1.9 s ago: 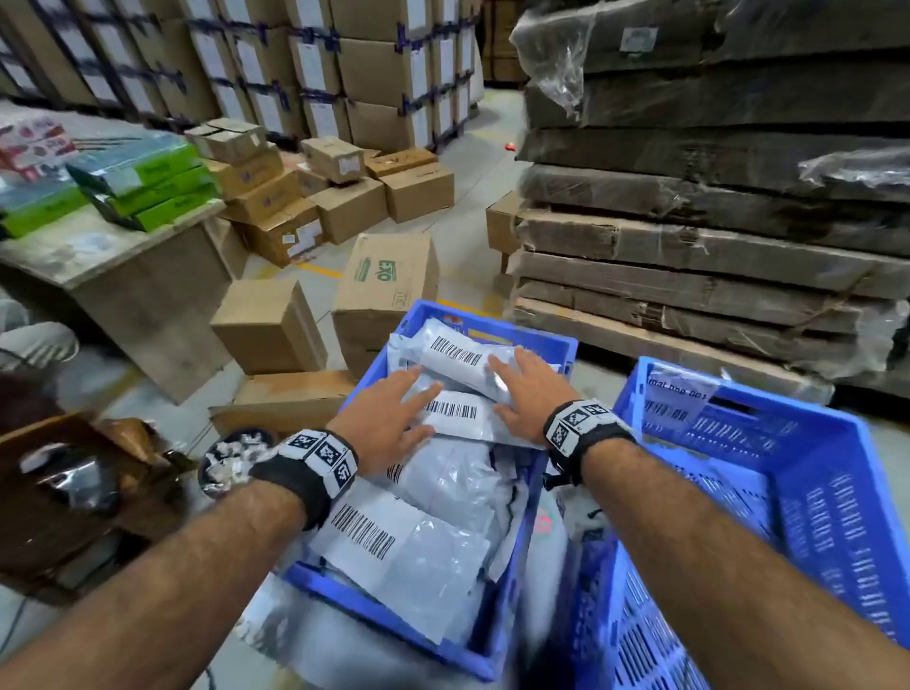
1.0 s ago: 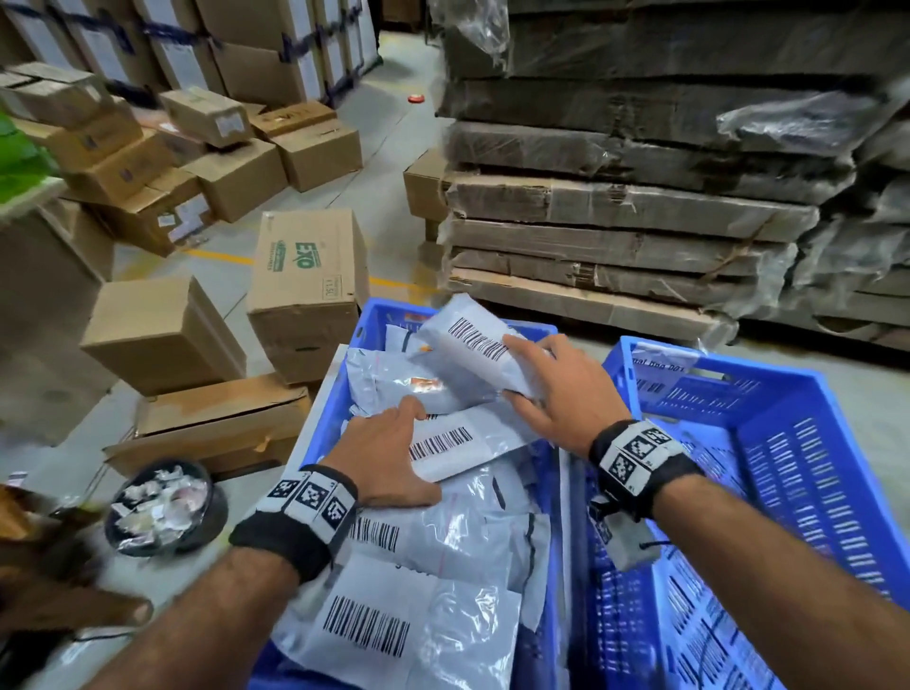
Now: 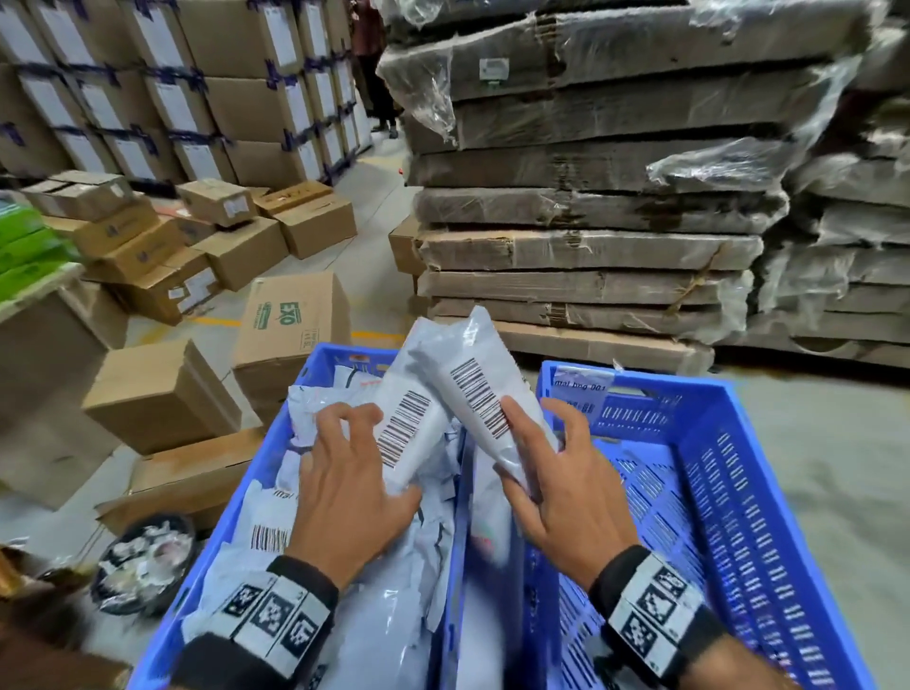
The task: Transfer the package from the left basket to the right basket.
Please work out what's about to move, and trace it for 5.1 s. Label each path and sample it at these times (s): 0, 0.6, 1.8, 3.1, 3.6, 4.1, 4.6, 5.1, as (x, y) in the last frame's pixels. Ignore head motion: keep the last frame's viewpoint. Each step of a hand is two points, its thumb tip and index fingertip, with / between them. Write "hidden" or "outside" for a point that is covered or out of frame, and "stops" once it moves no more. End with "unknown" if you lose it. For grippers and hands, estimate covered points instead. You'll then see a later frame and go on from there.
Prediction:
white barcode package: (486, 391) (691, 484) (669, 622) stops
white barcode package: (409, 413) (614, 471) (609, 622) stops
wide white barcode package: (242, 590) (242, 590) (242, 590) (316, 632) (313, 513) (344, 393) (549, 384) (604, 505)
white barcode package: (277, 524) (277, 524) (277, 524) (290, 518) (330, 396) (406, 373) (647, 420) (689, 531)
left hand: (416, 493)/(380, 421) (635, 512)/(585, 469) (649, 552)/(617, 514) (252, 658)/(314, 579) (267, 577)/(293, 512) (332, 459)/(328, 398) (552, 443)/(546, 386) (629, 536)/(612, 509)
right hand: (504, 476)/(510, 400) (679, 504)/(704, 467) (625, 506)/(630, 447) (349, 560)/(292, 510) (398, 457)/(363, 395) (445, 461)/(428, 389) (652, 471)/(672, 419) (698, 569)/(689, 525)

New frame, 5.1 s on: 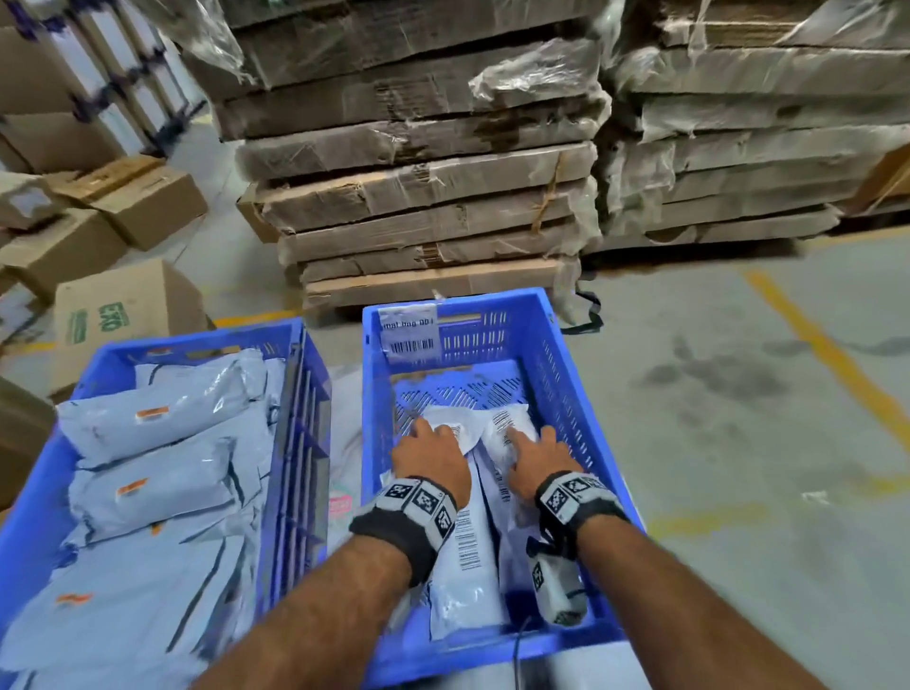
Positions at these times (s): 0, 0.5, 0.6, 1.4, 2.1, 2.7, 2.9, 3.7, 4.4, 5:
wide white barcode package: (449, 431) (448, 467) stops
white barcode package: (509, 434) (509, 440) (516, 430) (533, 434) stops
long puffy package with orange sticker: (156, 413) (156, 413) (156, 413) (156, 413) (156, 413) (156, 413) (156, 413) (154, 408) (91, 424) (131, 508)
puffy package with orange sticker: (149, 487) (149, 487) (149, 487) (149, 487) (149, 487) (122, 519) (130, 537) (147, 553) stops
left hand: (448, 456)/(436, 436) (464, 477)/(433, 462) (464, 470)/(435, 455) (114, 519)/(88, 476) (0, 585)/outside (14, 567)/outside stops
right hand: (515, 467)/(511, 428) (502, 482)/(506, 439) (498, 465)/(501, 421) (225, 485)/(210, 412) (130, 533)/(109, 477) (155, 543)/(119, 500) (153, 577)/(119, 522) (195, 436)/(155, 386) (139, 453)/(105, 400) (129, 538)/(123, 491)

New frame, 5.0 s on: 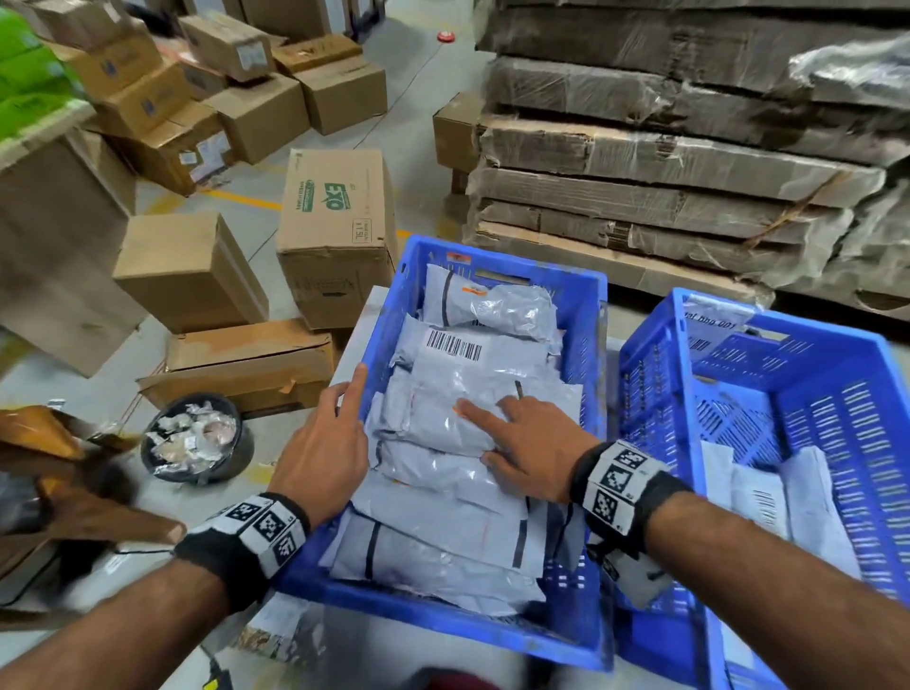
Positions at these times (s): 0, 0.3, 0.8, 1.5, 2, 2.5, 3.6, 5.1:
white barcode package: (469, 356) (469, 356) (447, 350) (446, 356) (477, 322) (740, 338) (770, 530) hidden
left hand: (361, 428)/(359, 365) (360, 425)/(358, 364) (357, 424)/(356, 363) (360, 427)/(358, 364) (357, 436)/(356, 366) (526, 439)/(493, 369) (709, 536)/(704, 460) (365, 423)/(365, 360)
right hand: (484, 448)/(462, 396) (473, 383)/(464, 367) (482, 388)/(459, 330) (472, 388)/(451, 327) (511, 358)/(479, 296) (723, 410)/(750, 327) (750, 580)/(746, 503) (502, 362)/(501, 299)

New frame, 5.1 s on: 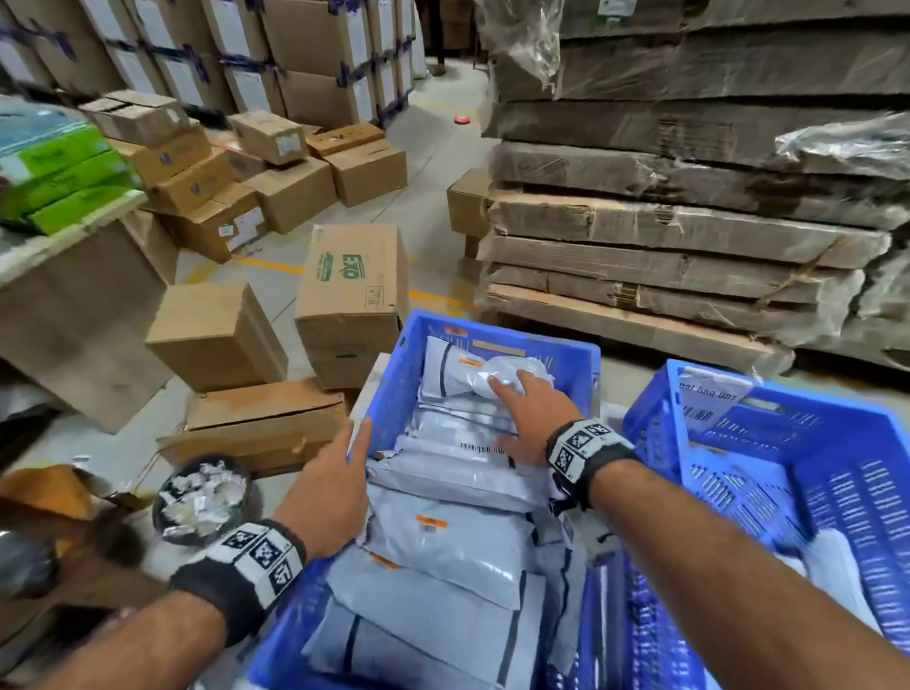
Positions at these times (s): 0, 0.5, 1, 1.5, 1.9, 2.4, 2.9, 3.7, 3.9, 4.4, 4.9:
white barcode package: hidden hidden (480, 385) (475, 387) (464, 395) (472, 379) (609, 362) (788, 613) (772, 617) (779, 671) (779, 671)
small striped package with orange sticker: (481, 374) (475, 384) (451, 423) stops
left hand: (357, 497)/(361, 433) (352, 494)/(361, 423) (351, 504)/(361, 431) (352, 503)/(361, 430) (352, 504)/(363, 429) (356, 499)/(364, 427) (412, 478)/(404, 409) (709, 651)/(697, 554) (709, 651)/(699, 558) (755, 639)/(711, 545) (510, 499)/(465, 427)
right hand: (493, 437)/(494, 374) (481, 421)/(478, 371) (471, 442)/(455, 411) (506, 429)/(492, 381) (484, 443)/(469, 382) (488, 409)/(485, 362) (609, 425)/(628, 360) (755, 651)/(754, 568) (734, 685)/(727, 575) (776, 590)/(767, 509) (613, 498)/(603, 421)

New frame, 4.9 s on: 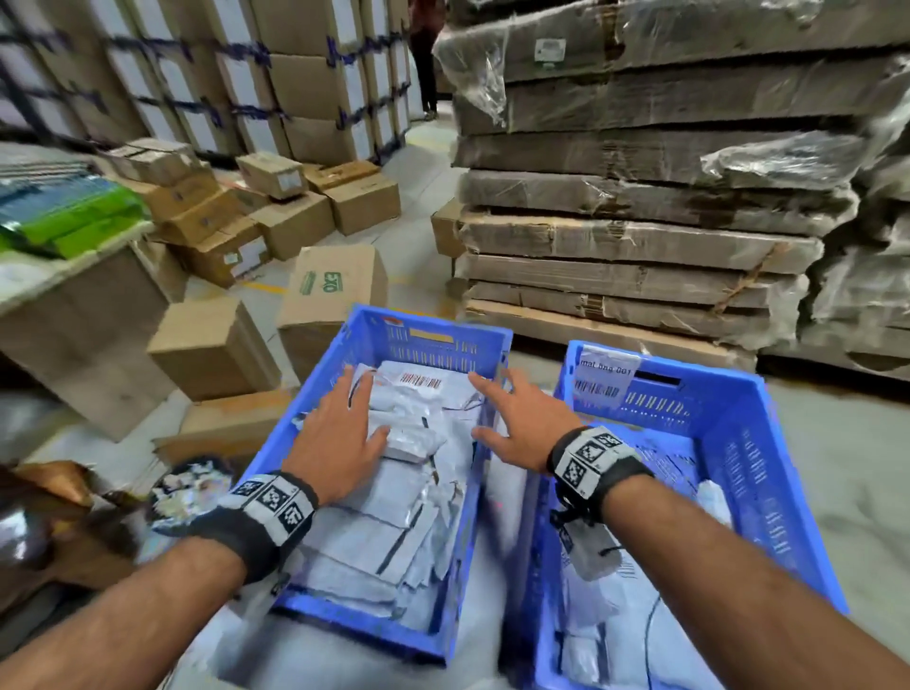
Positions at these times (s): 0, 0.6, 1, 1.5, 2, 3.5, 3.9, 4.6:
white barcode package: (424, 384) (415, 378) (412, 380) (411, 382) (409, 387) (606, 416) (639, 555) (651, 528)
left hand: (388, 426)/(368, 379) (294, 424)/(305, 385) (301, 425)/(308, 376) (299, 418)/(309, 369) (300, 415)/(309, 369) (513, 490)/(505, 431) (578, 567)/(554, 491) (572, 569)/(556, 495)
right hand: (475, 427)/(473, 371) (435, 385)/(427, 355) (418, 388)/(408, 371) (408, 397)/(415, 393) (400, 407)/(407, 367) (598, 460)/(633, 410) (655, 573)/(688, 517) (645, 524)/(672, 462)

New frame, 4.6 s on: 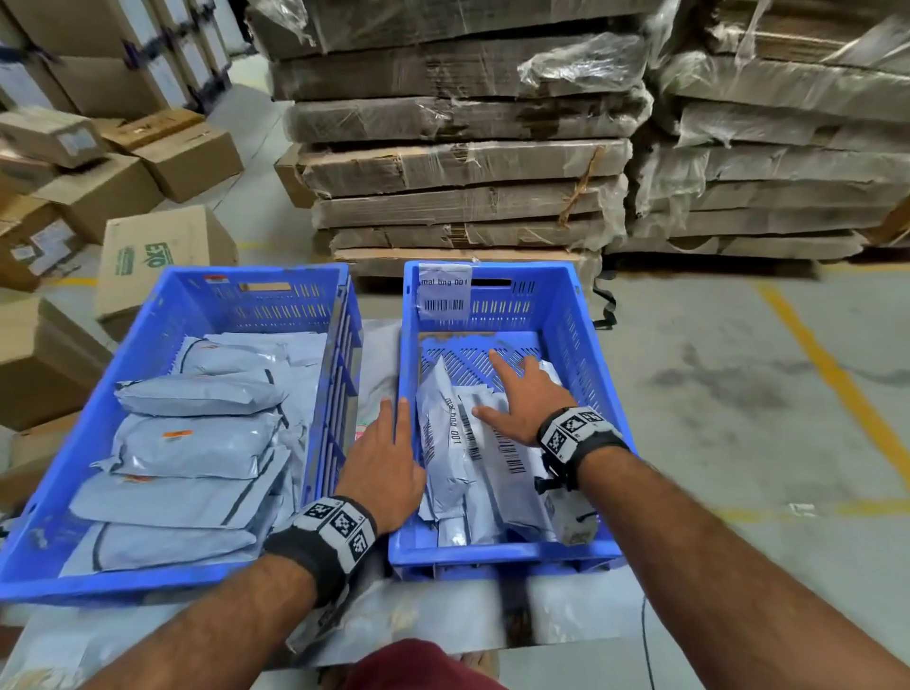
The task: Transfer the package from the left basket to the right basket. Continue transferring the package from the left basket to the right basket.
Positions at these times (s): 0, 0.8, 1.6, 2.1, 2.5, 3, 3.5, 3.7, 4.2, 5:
long puffy package with orange sticker: (199, 394) (199, 394) (199, 394) (199, 394) (199, 394) (111, 387) outside stops
puffy package with orange sticker: (192, 444) (192, 444) (192, 444) (192, 444) (192, 444) (192, 444) (165, 437) (183, 430) (202, 379) (207, 374)
small striped package with orange sticker: (230, 357) (230, 357) (202, 350) (180, 353) (170, 333) (61, 330) (61, 330) (61, 330) hidden hidden
flat striped package with orange sticker: (173, 498) (173, 498) (173, 498) (173, 498) (173, 498) (173, 498) (173, 498) (173, 498) (173, 498) (192, 431)
left hand: (416, 461)/(399, 405) (133, 386)/(122, 348) (96, 430)/(89, 385) stops
right hand: (474, 406)/(494, 349) (251, 369)/(258, 311) (217, 375)/(221, 334) (229, 378)/(215, 371) (247, 346)/(231, 345) (174, 435)/(173, 382) (177, 489)/(174, 437) (189, 478)/(195, 418) (218, 412)/(217, 367) (216, 438)/(189, 425)

